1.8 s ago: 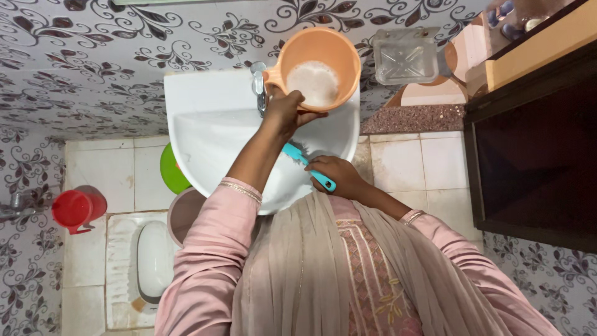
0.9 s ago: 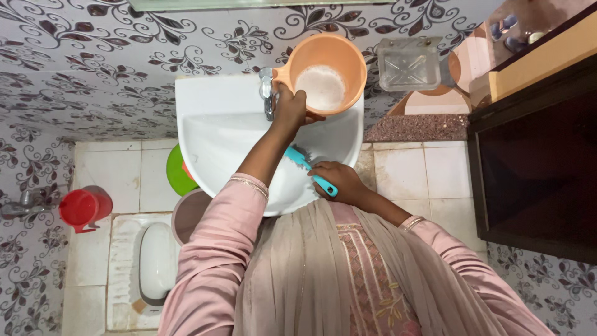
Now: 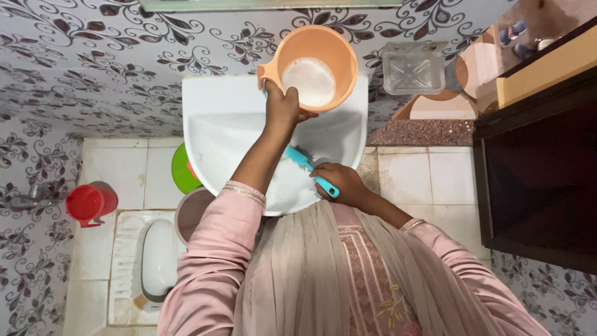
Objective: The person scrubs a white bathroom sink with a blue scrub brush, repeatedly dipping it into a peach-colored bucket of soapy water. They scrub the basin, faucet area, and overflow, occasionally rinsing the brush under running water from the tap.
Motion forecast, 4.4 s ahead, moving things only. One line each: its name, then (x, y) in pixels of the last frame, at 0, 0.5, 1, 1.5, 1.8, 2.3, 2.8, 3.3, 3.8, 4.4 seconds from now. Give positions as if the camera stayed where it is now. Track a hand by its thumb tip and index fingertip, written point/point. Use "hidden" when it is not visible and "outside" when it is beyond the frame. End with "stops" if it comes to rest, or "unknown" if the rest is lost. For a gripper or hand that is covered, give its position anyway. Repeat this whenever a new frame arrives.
peach plastic mug-style bucket: (315, 69) (314, 75) (313, 73) (314, 75) (313, 73) (325, 74) (328, 75) (330, 78) stops
blue scrub brush: (312, 172) (313, 174) (312, 173) (313, 173) (311, 172) (312, 171) (313, 174) (315, 178) (296, 178) (287, 187)
left hand: (293, 90)/(279, 80) (298, 98)/(286, 90) (289, 84)/(290, 83) (296, 96)/(291, 87) (284, 82)/(289, 77) (294, 77)/(293, 82) (312, 99)/(305, 90) (309, 91)/(304, 95) (261, 163)/(261, 162) (260, 176)/(260, 166)
right hand: (318, 186)/(313, 176) (317, 186)/(312, 176) (317, 187)/(312, 177) (316, 187)/(312, 177) (318, 186)/(312, 177) (318, 187)/(313, 177) (317, 187)/(312, 177) (316, 186)/(311, 175) (300, 186)/(298, 177) (287, 191)/(286, 182)

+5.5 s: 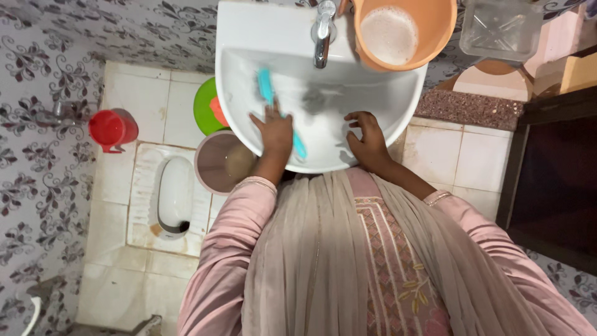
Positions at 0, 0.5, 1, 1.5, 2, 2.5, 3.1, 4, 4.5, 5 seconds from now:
blue scrub brush: (281, 114) (291, 117) (319, 124) (311, 121) (303, 132) (304, 145) (274, 118) (264, 111) (293, 138) (273, 122)
left hand: (291, 127)/(293, 119) (296, 133)/(298, 129) (321, 138)/(327, 131) (319, 136)/(321, 129) (317, 145)/(309, 143) (309, 158)/(302, 155) (275, 130)/(272, 123) (268, 132)/(274, 123) (292, 147)/(288, 137) (277, 142)/(276, 132)
right hand: (351, 134)/(349, 118) (345, 134)/(343, 121) (338, 133)/(342, 122) (344, 133)/(346, 117) (340, 139)/(345, 119) (341, 136)/(344, 122) (341, 137)/(343, 124) (344, 137)/(344, 128) (345, 138)/(345, 130) (344, 142)/(344, 134)

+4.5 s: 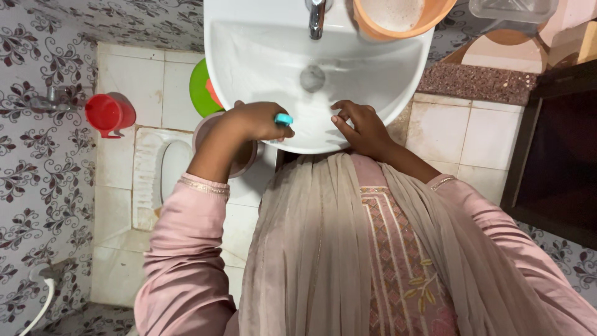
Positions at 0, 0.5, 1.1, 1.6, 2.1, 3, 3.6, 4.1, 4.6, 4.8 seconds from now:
blue scrub brush: (281, 119) (260, 103) (329, 114) (333, 130) (352, 109) (389, 92) (362, 105) (350, 122) (378, 89) (334, 117)
left hand: (279, 129)/(276, 119) (264, 124)/(264, 113) (339, 128)/(338, 123) (288, 115)/(279, 89) (273, 95)/(260, 79) (276, 95)/(264, 84) (283, 93)/(273, 83) (283, 90)/(274, 83) (287, 92)/(266, 81) (285, 94)/(265, 82)
right hand: (334, 120)/(335, 111) (334, 124)/(334, 116) (330, 141)/(328, 110) (347, 126)/(351, 125) (358, 122)/(354, 121) (389, 95)/(387, 93) (359, 118)/(355, 114) (364, 123)/(363, 121) (366, 119)/(363, 114) (344, 125)/(342, 123)

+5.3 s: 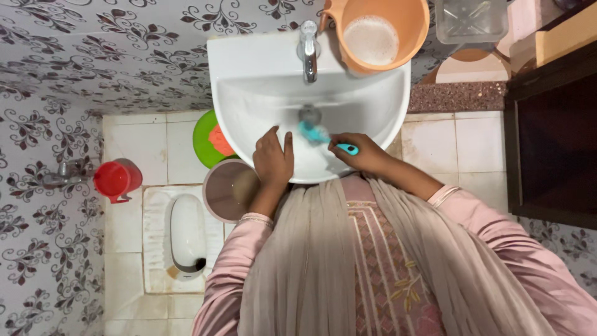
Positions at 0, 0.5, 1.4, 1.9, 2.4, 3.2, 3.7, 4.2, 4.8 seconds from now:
blue scrub brush: (329, 141) (334, 128) (334, 149) (335, 133) (330, 137) (330, 141) (335, 132) (326, 134) (326, 139)
left hand: (290, 135)/(276, 127) (292, 139)/(279, 132) (293, 138)/(276, 132) (296, 141)/(281, 136) (298, 141)/(289, 137) (290, 132)/(281, 138) (299, 136)/(285, 138) (310, 140)/(299, 124) (302, 131)/(284, 120)
right hand: (335, 151)/(331, 148) (335, 155)/(332, 150) (344, 151)/(337, 145) (342, 147)/(340, 135) (338, 150)/(339, 142) (339, 152)/(336, 144) (341, 153)/(339, 140) (329, 149)/(331, 139) (328, 146)/(327, 140)

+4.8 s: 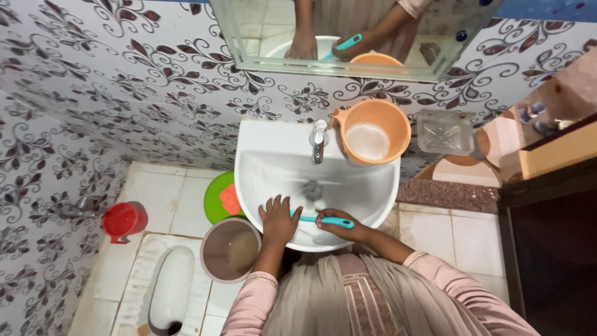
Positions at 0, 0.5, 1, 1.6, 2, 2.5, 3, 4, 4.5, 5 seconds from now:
blue scrub brush: (319, 219) (331, 215) (330, 210) (323, 215) (320, 213) (326, 212) (324, 217) (328, 219) (332, 215) (332, 212)
left hand: (300, 209)/(286, 198) (305, 217)/(288, 205) (308, 217)/(295, 203) (297, 211)/(284, 197) (293, 208)/(280, 193) (301, 212)/(292, 202) (303, 216)/(296, 206) (300, 209)/(288, 194) (307, 214)/(300, 204) (305, 214)/(298, 206)
right hand: (320, 226)/(320, 221) (329, 222)/(325, 216) (325, 224)/(325, 217) (327, 217)/(327, 214) (326, 218)/(324, 214) (327, 223)/(326, 218) (326, 221)/(325, 217) (332, 222)/(330, 218) stops

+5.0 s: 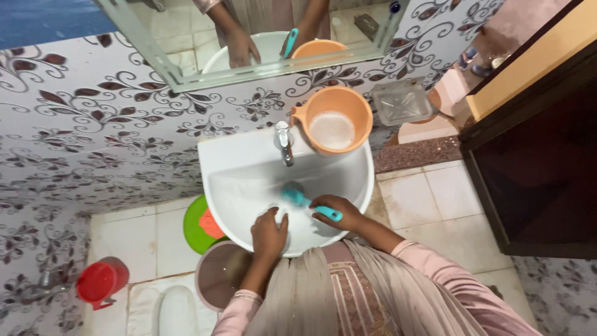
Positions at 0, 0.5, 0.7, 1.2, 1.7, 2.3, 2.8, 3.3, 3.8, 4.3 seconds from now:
blue scrub brush: (312, 205) (320, 219) (322, 207) (322, 198) (312, 211) (319, 214) (322, 206) (318, 205) (320, 212) (328, 203)
left hand: (286, 216)/(277, 209) (286, 214)/(277, 211) (288, 217)/(279, 213) (294, 218)/(284, 213) (294, 218)/(287, 215) (293, 216)/(283, 212) (295, 215)/(286, 213) (298, 218)/(292, 217) (292, 212)/(284, 210) (291, 212)/(283, 213)
right hand: (315, 217)/(313, 208) (323, 221)/(319, 216) (323, 218)/(320, 211) (323, 214)/(321, 205) (318, 215)/(316, 208) (328, 217)/(324, 210) (327, 217)/(322, 210) (323, 214)/(320, 207) (326, 217)/(322, 211) (329, 218)/(326, 211)

